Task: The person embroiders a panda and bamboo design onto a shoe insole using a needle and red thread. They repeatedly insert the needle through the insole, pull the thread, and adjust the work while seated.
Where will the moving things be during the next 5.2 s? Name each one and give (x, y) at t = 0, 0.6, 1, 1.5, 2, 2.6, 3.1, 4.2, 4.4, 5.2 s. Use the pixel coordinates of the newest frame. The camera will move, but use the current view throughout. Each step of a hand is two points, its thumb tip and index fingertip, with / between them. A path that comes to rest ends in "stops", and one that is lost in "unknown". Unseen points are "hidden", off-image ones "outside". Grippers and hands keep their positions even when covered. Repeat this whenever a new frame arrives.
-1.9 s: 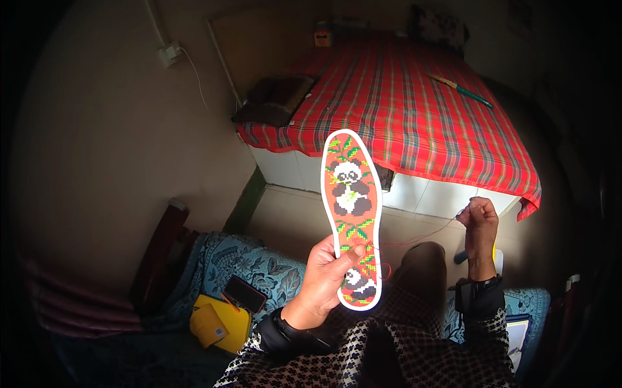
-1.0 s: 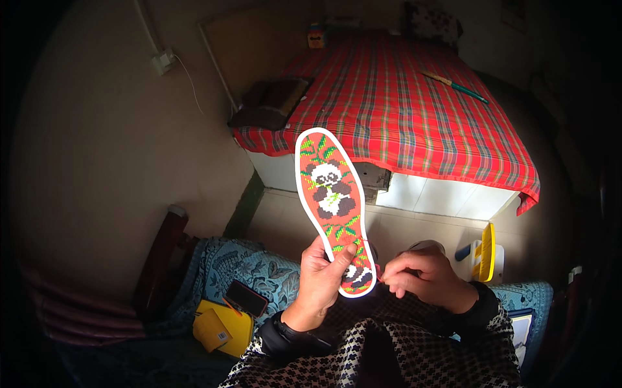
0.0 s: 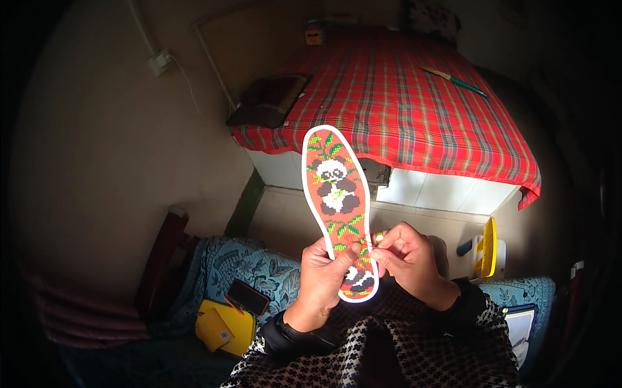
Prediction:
panda embroidered insole: (341, 213) (337, 208) (343, 193) (313, 211) (320, 212) (319, 220) (316, 209) (324, 222) stops
needle with red thread: (370, 248) (385, 236) (371, 239) (423, 205) (437, 225) (416, 259) hidden (345, 257) (335, 259) (329, 259)
left hand: (357, 241)/(357, 230) (354, 241)/(355, 232) (343, 235)/(343, 228) (327, 233)/(327, 224) (324, 233)/(325, 223) (320, 270)/(335, 267) (334, 239)/(331, 222) (324, 237)/(356, 213) stops
right hand: (378, 251)/(385, 247) (398, 241)/(410, 237) (386, 240)/(395, 236) (468, 198)/(466, 203) (520, 197)/(518, 197) (475, 223)/(478, 225) (485, 231)/(485, 234) (376, 270)/(362, 255) (366, 273)/(351, 257) (365, 276)/(347, 258)

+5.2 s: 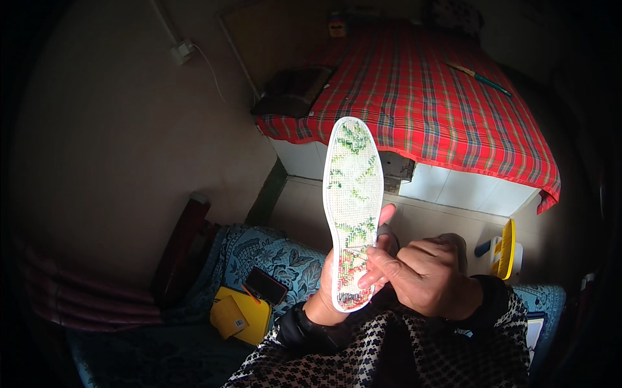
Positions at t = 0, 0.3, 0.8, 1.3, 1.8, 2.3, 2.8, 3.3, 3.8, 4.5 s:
panda embroidered insole: (354, 213) (355, 210) (370, 211) (374, 215) (380, 218) (384, 221) (376, 215) (330, 186) (305, 195) (354, 227)
needle with red thread: (359, 249) (362, 252) (401, 233) (406, 235) (401, 235) (396, 236) (390, 236) (455, 203) (456, 193) (377, 256)
left hand: (354, 227)/(390, 207) (349, 227)/(379, 206) (380, 251)/(381, 231) (382, 258)/(387, 237) (384, 263)/(391, 242) (384, 267)/(394, 246) (385, 248)/(388, 230) (334, 225)/(334, 220) (318, 221)/(316, 214) (369, 259)/(369, 243)
right hand: (392, 268)/(377, 249) (396, 267)/(382, 249) (408, 234)/(402, 230) (408, 238)/(406, 232) (409, 242)/(408, 237) (409, 245)/(406, 243) (401, 242)/(403, 236) (509, 188)/(511, 179) (587, 189)/(585, 178) (384, 257)/(395, 256)

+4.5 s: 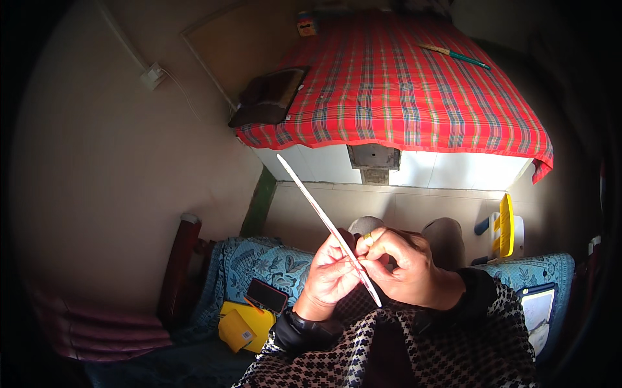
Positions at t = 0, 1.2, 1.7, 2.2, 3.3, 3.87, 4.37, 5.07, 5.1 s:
panda embroidered insole: (332, 230) (279, 211) (301, 245) (282, 257) (252, 228) (276, 260) (280, 256) stops
needle with red thread: (358, 258) (432, 199) (346, 268) (371, 237) (420, 207) (366, 259) (358, 260) (347, 260) (349, 257)
left hand: (352, 260)/(350, 244) (295, 232)/(293, 227) (333, 271)/(331, 261) (304, 264)/(315, 278) (269, 238)/(265, 232) (296, 275)/(310, 266) (323, 287)/(330, 263) (310, 277)/(322, 264) (303, 274)/(320, 266)
right hand: (366, 257)/(375, 256) (560, 160)/(552, 160) (364, 265)/(380, 264) (385, 227)/(397, 233) (542, 154)/(534, 149) (387, 255)/(366, 236) (343, 281)/(340, 274) (363, 253)/(365, 256) (367, 250)/(367, 252)

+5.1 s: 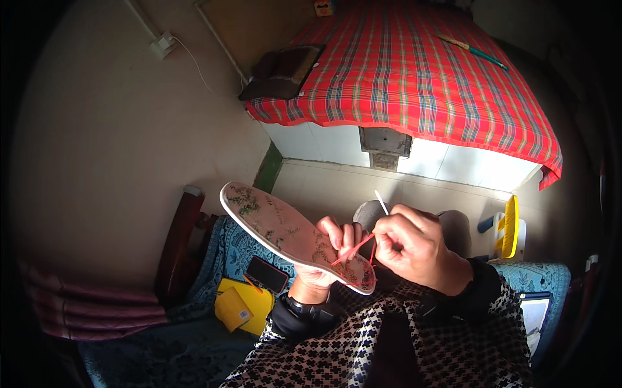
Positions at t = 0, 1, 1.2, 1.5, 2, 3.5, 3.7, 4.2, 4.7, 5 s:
panda embroidered insole: (295, 238) (310, 224) (308, 224) (304, 226) (276, 205) (330, 284) (337, 281) (338, 280) (334, 249) (362, 243)
needle with red thread: (367, 239) (391, 221) (392, 221) (392, 215) (424, 202) hidden (392, 246) (388, 251) (401, 232) (386, 240)
left hand: (318, 254)/(335, 246) (313, 239)/(317, 240) (313, 239)/(314, 242) (312, 239)/(313, 244) (293, 223)/(292, 217) (345, 255)/(364, 255) (356, 261)/(364, 249) (351, 263)/(362, 251) (358, 250)/(351, 244) (355, 257)/(356, 244)
right hand: (385, 232)/(387, 234) (418, 216)/(418, 213) (420, 216)/(423, 213) (422, 208)/(418, 208) (541, 171)/(538, 161) (391, 264)/(389, 259) (408, 239)/(412, 238) (392, 258)/(389, 244) (417, 222)/(417, 224) (397, 238)/(398, 241)

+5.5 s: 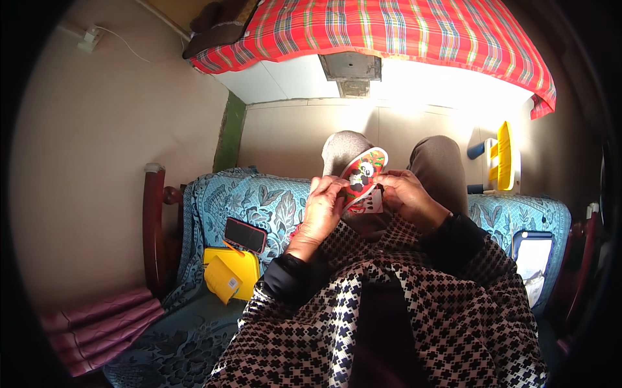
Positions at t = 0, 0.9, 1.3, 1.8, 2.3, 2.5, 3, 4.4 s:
needle with red thread: (373, 181) (367, 187) (365, 185) (365, 186) (362, 189) (362, 189) (360, 188) (352, 186)
left hand: (344, 200)/(346, 182) (363, 187)/(364, 187) (353, 184)/(357, 187) (350, 183)/(354, 186) (353, 184)/(357, 188) (352, 185)/(354, 188) (347, 184)/(352, 187) (329, 180)/(333, 185)
right hand: (377, 179)/(369, 180) (370, 186)/(367, 186) stops

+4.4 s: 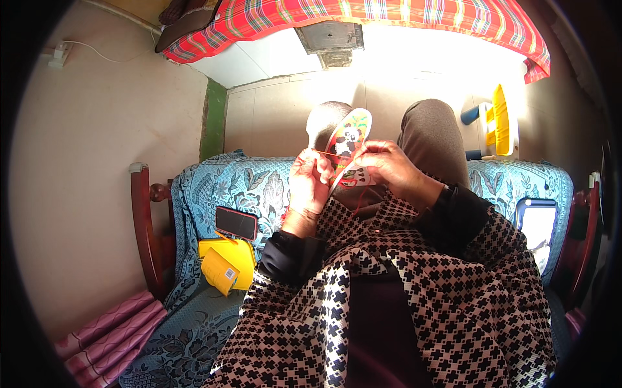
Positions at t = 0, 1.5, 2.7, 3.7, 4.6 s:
panda embroidered insole: (346, 148) (346, 148) (337, 254) (304, 293) (286, 298)
needle with red thread: (337, 156) (348, 164) (300, 191) (283, 225) (279, 228)
left hand: (312, 152)/(317, 157) (340, 163)/(342, 162) (278, 197)/(280, 196) (255, 220)/(258, 217) (259, 222)/(258, 221)
right hand: (357, 158)/(357, 160) (356, 164)/(352, 164) (319, 174)/(316, 177) (310, 212)/(302, 204) (329, 224)/(269, 216)

